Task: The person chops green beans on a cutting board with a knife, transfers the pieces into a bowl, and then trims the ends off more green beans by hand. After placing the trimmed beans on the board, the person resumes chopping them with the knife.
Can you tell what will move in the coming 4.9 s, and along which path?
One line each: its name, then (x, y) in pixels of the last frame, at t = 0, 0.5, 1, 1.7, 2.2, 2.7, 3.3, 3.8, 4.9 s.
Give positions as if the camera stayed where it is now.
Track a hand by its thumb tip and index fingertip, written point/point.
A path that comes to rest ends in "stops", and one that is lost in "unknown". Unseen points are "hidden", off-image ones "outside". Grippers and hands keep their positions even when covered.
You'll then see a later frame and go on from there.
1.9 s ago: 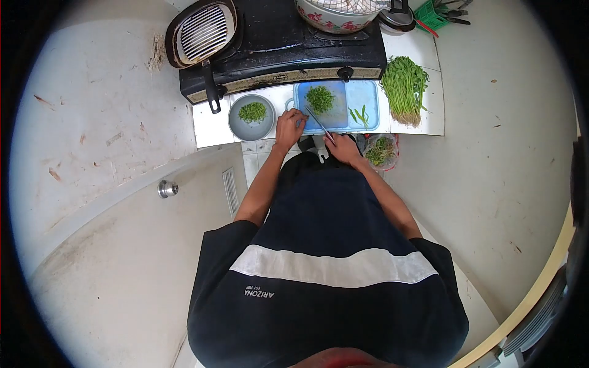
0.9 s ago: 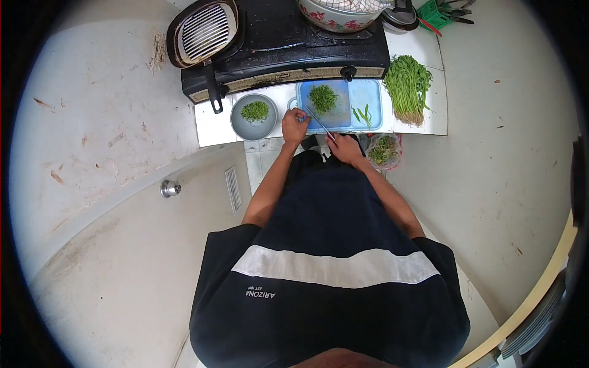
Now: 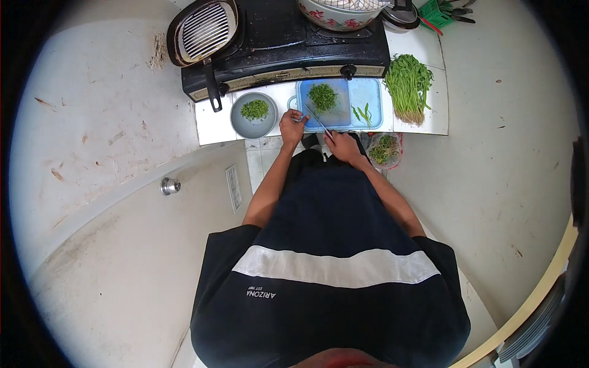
red-handled knife: (321, 124) (318, 126) (320, 127) (322, 122) (329, 116) (336, 122) (394, 126) (409, 145) (402, 113)
left hand: (308, 118)/(300, 116) (308, 117)/(300, 115) (307, 118)/(300, 116) (307, 118)/(300, 118) (309, 119)/(303, 108) (315, 121)/(316, 101) (356, 114)/(361, 110) (367, 123)/(370, 122) (371, 108)/(372, 105)
right hand: (325, 136)/(332, 138) (322, 136)/(330, 138) (324, 139)/(332, 140) (327, 135)/(335, 136) (335, 127)/(343, 125) (344, 135)/(350, 133) (390, 135)/(391, 138) (404, 155)/(403, 160) (393, 127)/(389, 130)

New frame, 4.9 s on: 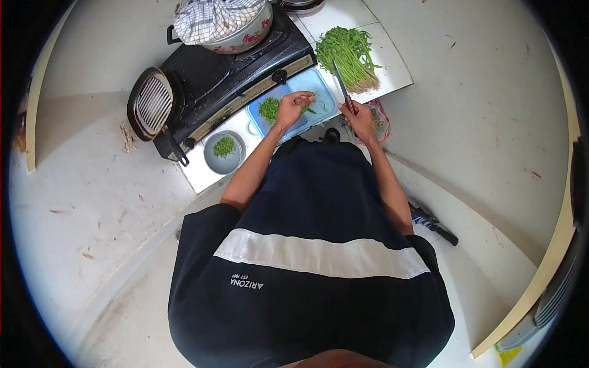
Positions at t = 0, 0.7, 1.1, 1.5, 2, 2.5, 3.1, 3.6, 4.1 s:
red-handled knife: (343, 88) (327, 87) (326, 89) (318, 104) (321, 118) (357, 128) (358, 126) (337, 88) (315, 85)
small bunch of green beans: (308, 104) (312, 116) (311, 119) (308, 125) (299, 133) hidden hidden (323, 113) (312, 113)
left hand: (311, 99)/(313, 96) (313, 110)/(317, 110) (313, 115)/(316, 116) (307, 128)/(309, 127) (305, 136)/(307, 135) (316, 113)/(318, 112) (319, 112)/(320, 111) (325, 111)/(327, 109) (312, 115)/(314, 112)
right hand: (339, 106)/(340, 110) (319, 107)/(320, 106) (317, 110)/(319, 108) (312, 124)/(313, 123) (314, 138)/(315, 136) (343, 142)/(344, 142) (345, 140)/(346, 141) (327, 109)/(327, 107) (313, 107)/(315, 108)

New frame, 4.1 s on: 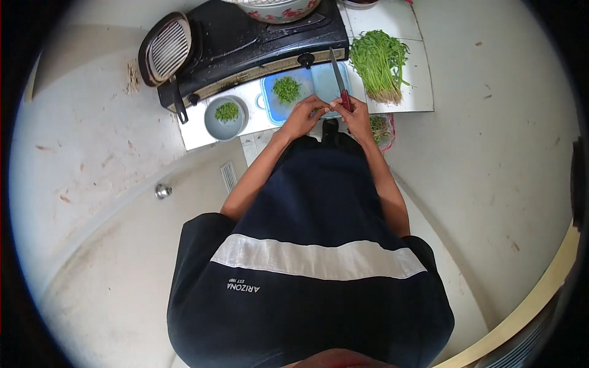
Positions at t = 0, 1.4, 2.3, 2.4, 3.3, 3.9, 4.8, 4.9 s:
red-handled knife: (341, 83) (298, 99) (293, 122) (294, 122) (292, 117) stops
left hand: (327, 111)/(330, 109) (279, 127)/(280, 123) (277, 121)/(278, 117) stops
right hand: (331, 104)/(332, 105) (301, 116)/(309, 116) (300, 130)/(311, 130) stops

